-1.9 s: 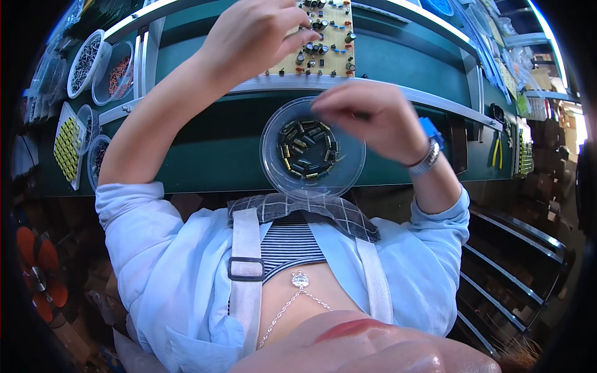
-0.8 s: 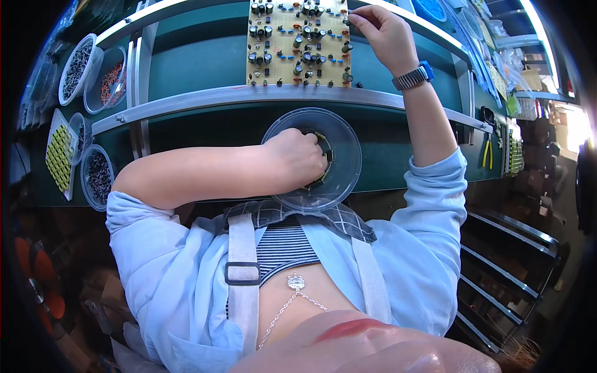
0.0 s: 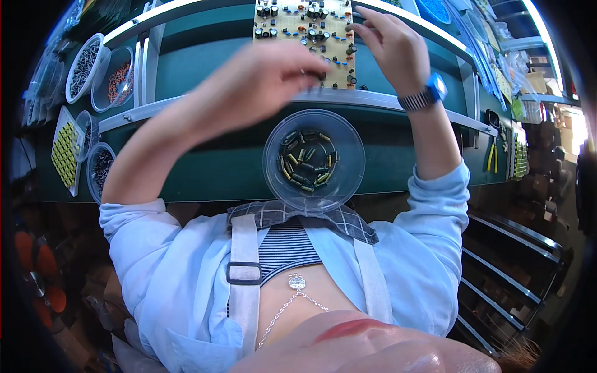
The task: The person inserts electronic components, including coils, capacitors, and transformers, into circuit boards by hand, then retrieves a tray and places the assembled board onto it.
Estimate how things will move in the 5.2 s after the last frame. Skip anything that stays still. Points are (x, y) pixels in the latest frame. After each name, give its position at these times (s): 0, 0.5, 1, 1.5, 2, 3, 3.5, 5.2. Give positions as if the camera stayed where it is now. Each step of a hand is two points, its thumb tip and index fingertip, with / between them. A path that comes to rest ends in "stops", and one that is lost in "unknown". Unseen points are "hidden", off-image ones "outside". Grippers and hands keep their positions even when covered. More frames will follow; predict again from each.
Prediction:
dark cylindrical capacitor: (321, 76) (299, 18) (300, 22) hidden hidden (306, 28) stops
dark cylindrical capacitor: hidden hidden hidden (292, 154) (369, 41) (353, 13) (352, 12) (346, 15)
dark cylindrical capacitor: hidden hidden hidden hidden hidden hidden (336, 162) (303, 6)
left hand: (304, 85)/(324, 76) (292, 15)/(292, 13) (296, 19)/(287, 16) (301, 23)/(291, 20) (348, 37)/(365, 27) (304, 181)/(311, 173) (321, 158)/(332, 152) (301, 1)/(281, 6)
right hand: (355, 33)/(355, 25) (309, 186)/(301, 177) (301, 182)/(296, 172) (305, 161)/(300, 149) (375, 54)/(375, 39) (358, 11)/(360, 12) (362, 14)/(365, 9) unknown

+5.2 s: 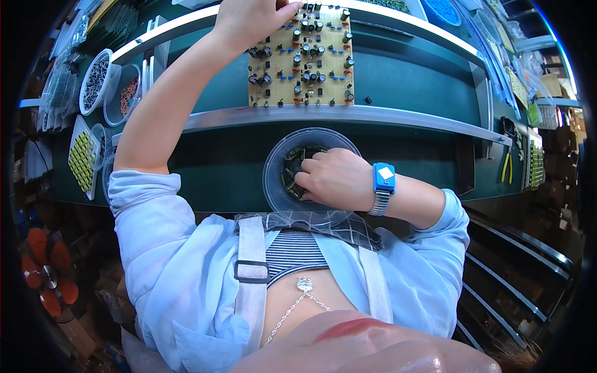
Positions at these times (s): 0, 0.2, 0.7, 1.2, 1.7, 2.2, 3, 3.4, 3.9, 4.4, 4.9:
clear round plastic bowl: (312, 174) (312, 174) (312, 175) (279, 167) (140, 17) (150, 8) (139, 14) (139, 14) (139, 14) (139, 14) hidden
white tray of yellow transformers: (82, 158) (82, 158) (82, 158) (82, 158) (82, 158) (82, 158) (79, 156) (81, 159) (75, 159) (64, 181) (245, 250)
left hand: (296, 4)/(277, 10) (296, 5)/(277, 11) (285, 17)/(267, 21) (249, 216)/(246, 203) (128, 35)/(130, 31) (148, 19)/(150, 13) (77, 179)/(81, 181) (75, 178)/(82, 173) (73, 178)/(79, 172) (56, 201)/(60, 189) (199, 272)/(211, 207)

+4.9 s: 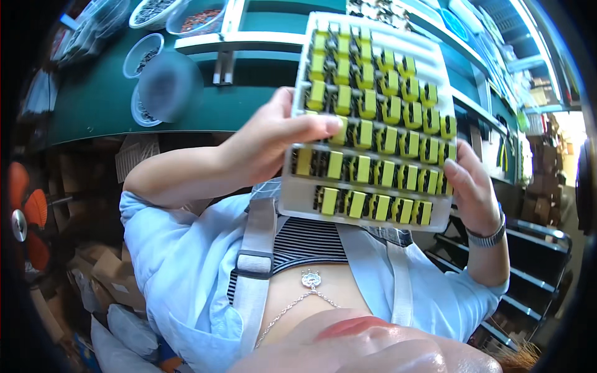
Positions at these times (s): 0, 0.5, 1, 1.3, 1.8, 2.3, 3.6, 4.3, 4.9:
white tray of yellow transformers: (371, 126) (354, 133) (355, 128) (348, 135) stops
small yellow transformer: (364, 50) (364, 50) (364, 50) (362, 73) (405, 40) (405, 43) (382, 52) (387, 50) (387, 50)
small yellow transformer: (320, 43) (320, 43) (320, 43) (336, 72) (331, 74) (327, 77) (351, 31) (351, 37) (349, 39)
small yellow transformer: (343, 46) (343, 46) (343, 46) (343, 46) (343, 46) (343, 46) (343, 46) (343, 46) (341, 63)
left hand: (336, 123)/(326, 99) (331, 139)/(311, 132) (312, 109)/(317, 87) (313, 91)/(322, 81) (312, 94)/(318, 88) (310, 92)/(317, 87) (348, 42)/(360, 27) (350, 40)/(359, 28) (323, 96)/(332, 91)
right hand: (450, 158)/(437, 147) (393, 158)/(390, 154) (390, 158)/(395, 153) (353, 99)/(348, 88) (396, 70)/(395, 53) (402, 61)/(401, 44) (384, 59)/(385, 49) (373, 123)/(367, 107) (371, 121)/(365, 112)

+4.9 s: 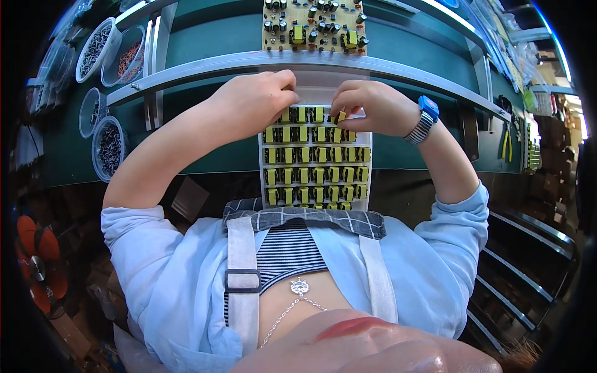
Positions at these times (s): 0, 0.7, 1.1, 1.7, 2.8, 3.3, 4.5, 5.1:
small yellow transformer: (340, 117) (350, 14) stops
small yellow transformer: (289, 91) (290, 87) (286, 30) (299, 10) stops
small yellow transformer: (319, 115) (319, 115) (319, 115) (319, 114) outside stops
small yellow transformer: (301, 115) (301, 115) (301, 115) (301, 115) (304, 115) (308, 111) outside outside
small yellow transformer: hidden (322, 133) (322, 133) (322, 133) (322, 133) (322, 133) (323, 132) (336, 40)
left hand: (282, 105)/(293, 97) (281, 93)/(294, 85) (283, 42)/(298, 26) (299, 9)/outside (296, 121)/(303, 112) (302, 117)/(311, 106) outside (289, 90)/(300, 78)
right hand: (343, 123)/(336, 113) (358, 16)/(351, 2) (356, 17)/(349, 3) (329, 127)/(323, 111) outside outside (325, 143)/(319, 126) outside

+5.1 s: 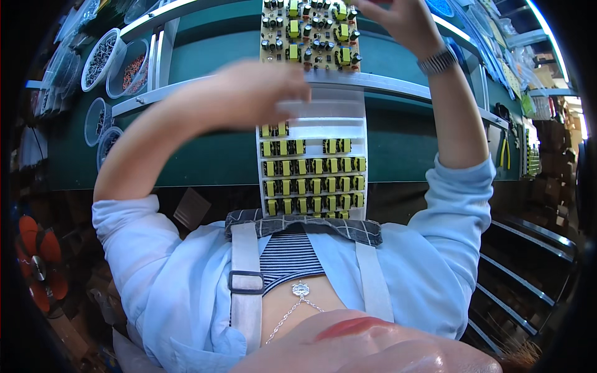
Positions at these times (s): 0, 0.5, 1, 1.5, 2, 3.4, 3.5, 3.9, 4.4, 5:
small yellow transformer: (331, 56) outside outside outside outside outside outside hidden hidden hidden
small yellow transformer: (282, 129) (284, 130) (296, 6) hidden hidden outside outside hidden hidden hidden
left hand: (286, 105)/(296, 93) (274, 137)/(284, 131) (293, 19)/(301, 10) outside outside (233, 13)/(244, 0) (236, 6)/(243, 3) outside/(269, 8) outside/(275, 3) outside/(280, 3)
right hand: (350, 3)/outside outside (337, 51)/(329, 37) (330, 148)/(328, 135) (328, 145)/(325, 133) (380, 47)/(371, 36) (358, 22)/(350, 8) outside outside outside

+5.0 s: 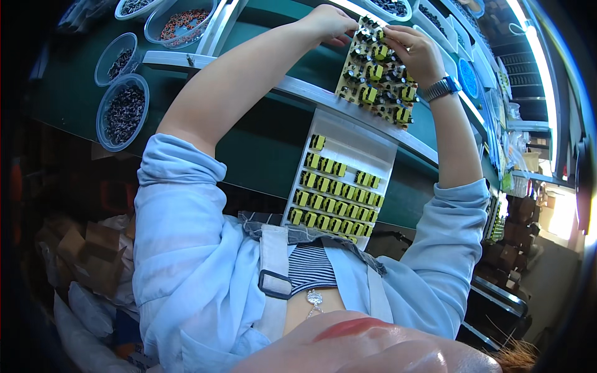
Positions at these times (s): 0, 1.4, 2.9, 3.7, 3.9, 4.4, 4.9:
white tray of yellow transformers: (341, 177) (361, 186) (86, 85) stops
circuit board panel: (381, 75) (422, 71) (422, 71) (422, 71) (422, 71) (422, 71) hidden
empty ribbed plastic tray: (172, 188) (172, 188) (172, 188) (172, 188) (172, 188) (172, 188) (184, 181)
left hand: (358, 28)/(356, 36) (314, 220)/(326, 164) (57, 143)/(54, 145) (252, 243)/(250, 241) (219, 215)/(221, 214) (200, 194)/(205, 195) (202, 182)/(212, 194)
right hand: (388, 39)/(385, 26) (346, 239)/(353, 219) (168, 191)/(151, 177) (283, 142)/(245, 135) (274, 138)/(235, 126) (297, 146)/(262, 124) (327, 151)/(312, 127)

